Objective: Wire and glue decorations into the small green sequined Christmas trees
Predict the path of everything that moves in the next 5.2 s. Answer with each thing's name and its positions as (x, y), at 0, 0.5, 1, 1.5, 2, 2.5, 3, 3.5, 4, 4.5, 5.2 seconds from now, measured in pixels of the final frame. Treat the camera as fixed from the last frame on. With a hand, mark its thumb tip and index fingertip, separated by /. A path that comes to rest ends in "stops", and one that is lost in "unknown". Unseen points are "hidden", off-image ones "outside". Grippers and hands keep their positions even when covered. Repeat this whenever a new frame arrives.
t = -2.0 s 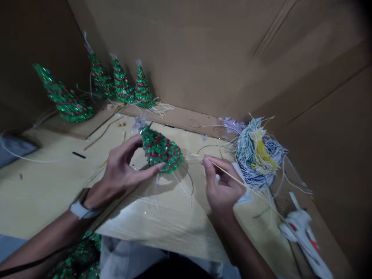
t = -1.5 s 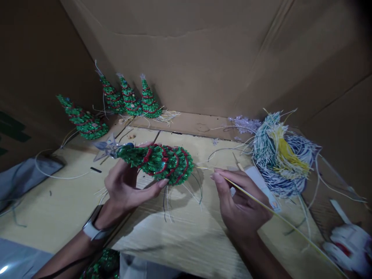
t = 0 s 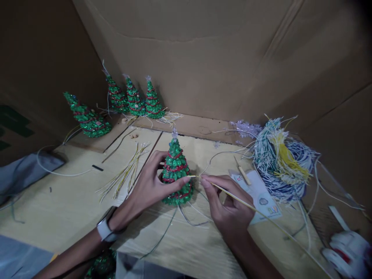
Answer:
small green sequined Christmas tree: (176, 174) (178, 168) (178, 171) (178, 170) (179, 168) (178, 167) (179, 174) (179, 178) (179, 185) (179, 186) (181, 189)
long yellow and white wire: (250, 206) (247, 207) (238, 199) (229, 231) (210, 243) (216, 239) (227, 180) (238, 170) (273, 190) (270, 219) (195, 259)
left hand: (187, 176)/(178, 159) (189, 186)/(178, 154) (181, 187)/(177, 150) (172, 184)/(164, 169) (169, 186)/(179, 183) (167, 188)/(178, 187) (177, 163)/(183, 152) (171, 146)/(184, 158) (173, 151)/(184, 165) (171, 152)/(184, 166) (180, 155)/(187, 169)
right hand: (205, 182)/(202, 179) (200, 183)/(197, 180) (196, 182)/(192, 180) (194, 190)/(188, 186) (188, 197)/(184, 195) (188, 197)/(184, 193) (195, 186)/(192, 186) (200, 184)/(199, 184) (195, 185)/(193, 184) (192, 188)/(190, 185) (198, 191)/(189, 189)

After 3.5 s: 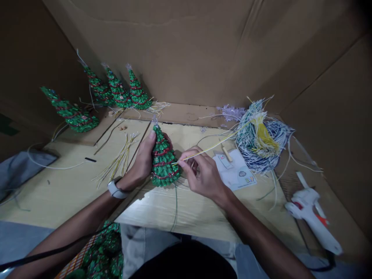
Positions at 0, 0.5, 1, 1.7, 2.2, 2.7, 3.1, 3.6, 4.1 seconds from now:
small green sequined Christmas tree: (164, 160) (165, 166) (165, 167) (165, 168) stops
long yellow and white wire: (212, 147) (235, 158) (232, 180) (174, 213) (194, 172) (187, 207) (201, 206) (217, 191) (210, 201)
left hand: (153, 131)/(168, 142) (156, 137)/(169, 149) (154, 138)/(169, 150) (162, 139)/(170, 151) (162, 139)/(170, 153) (159, 139)/(170, 152) (160, 138)/(168, 152) (160, 139)/(169, 153) (163, 142)/(169, 156)
right hand: (181, 162)/(180, 162) (176, 163)/(174, 161) (175, 166)/(172, 163) (177, 167)/(170, 166) (174, 169)/(170, 168) (170, 174)/(171, 168) (170, 176)/(168, 172) (175, 172)/(170, 171) (174, 174)/(167, 171)

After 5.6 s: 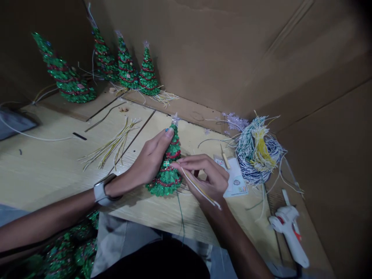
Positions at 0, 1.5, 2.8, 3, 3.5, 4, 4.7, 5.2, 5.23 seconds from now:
small green sequined Christmas tree: (167, 164) (168, 163) (168, 165) (168, 165) (163, 164) (162, 163) stops
long yellow and white wire: (199, 188) (205, 163) (196, 171) (228, 171) (206, 161) hidden hidden hidden hidden
wooden-handled pointed tool: (225, 159) (225, 159) (225, 159) (225, 159) (225, 159) (223, 157) (228, 160) (200, 173) (198, 173)
left hand: (173, 131)/(175, 147) (172, 128)/(173, 147) (173, 131)/(175, 150) (173, 130)/(174, 149) (164, 128)/(174, 146) (162, 126)/(171, 146) stops
right hand: (177, 169)/(181, 171) (178, 159)/(180, 161) (177, 163)/(177, 166) (208, 160)/(209, 167) (216, 170)/(205, 166) (225, 162)/(227, 163) (233, 159)/(222, 151) (194, 166)/(180, 165) (190, 166)/(176, 167)

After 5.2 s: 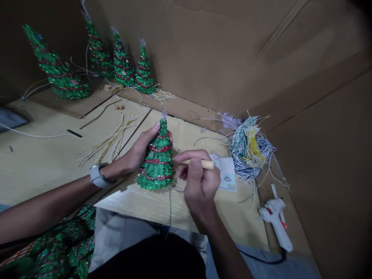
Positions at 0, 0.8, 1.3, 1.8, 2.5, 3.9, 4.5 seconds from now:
wooden-handled pointed tool: hidden (189, 153) (192, 154) (193, 155) (177, 164) (205, 154) (197, 163)
right hand: (188, 159)/(175, 160) (181, 152)/(178, 153) (173, 156)/(168, 156) (174, 154)/(170, 156) (165, 163)/(161, 163) (177, 158)/(170, 158) (168, 164)/(163, 165)

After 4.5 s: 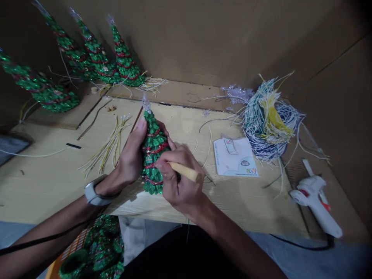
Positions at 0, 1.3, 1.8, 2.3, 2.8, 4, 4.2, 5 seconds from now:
wooden-handled pointed tool: (180, 169) (197, 159) (201, 166) (197, 153) (199, 161) (199, 147) (199, 148) (206, 144)
left hand: (142, 119)/(164, 133) (142, 115)/(168, 134) (143, 117)/(167, 135) (143, 114)/(168, 135) (143, 117)/(166, 136) (145, 116)/(166, 135) (146, 116)/(166, 133) (149, 113)/(171, 127)
right hand: (159, 165)/(154, 167) (169, 160)/(163, 161) (170, 164)/(163, 168) (171, 154)/(160, 161) (172, 159)/(163, 163) (177, 147)/(167, 156) (182, 143)/(171, 154) (182, 143)/(173, 152)

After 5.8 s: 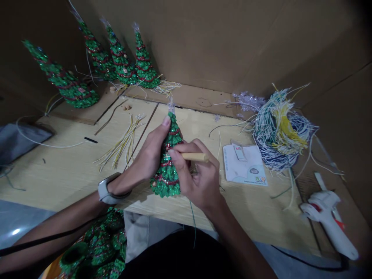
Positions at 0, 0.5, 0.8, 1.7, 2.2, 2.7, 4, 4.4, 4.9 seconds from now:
small green sequined Christmas tree: (170, 158) (167, 162) (165, 164) (163, 163) (162, 165) (162, 166) (159, 165) stops
wooden-handled pointed tool: (191, 157) (204, 153) (203, 152) (181, 142) (176, 139) (174, 139) (195, 148) stops
right hand: (172, 155)/(169, 155) (192, 151)/(193, 148) (197, 147)/(198, 149) (173, 144)/(174, 146) (168, 142)/(171, 145) (163, 141)/(169, 146) (184, 142)/(190, 149) (184, 140)/(189, 147) (188, 141)/(189, 147)

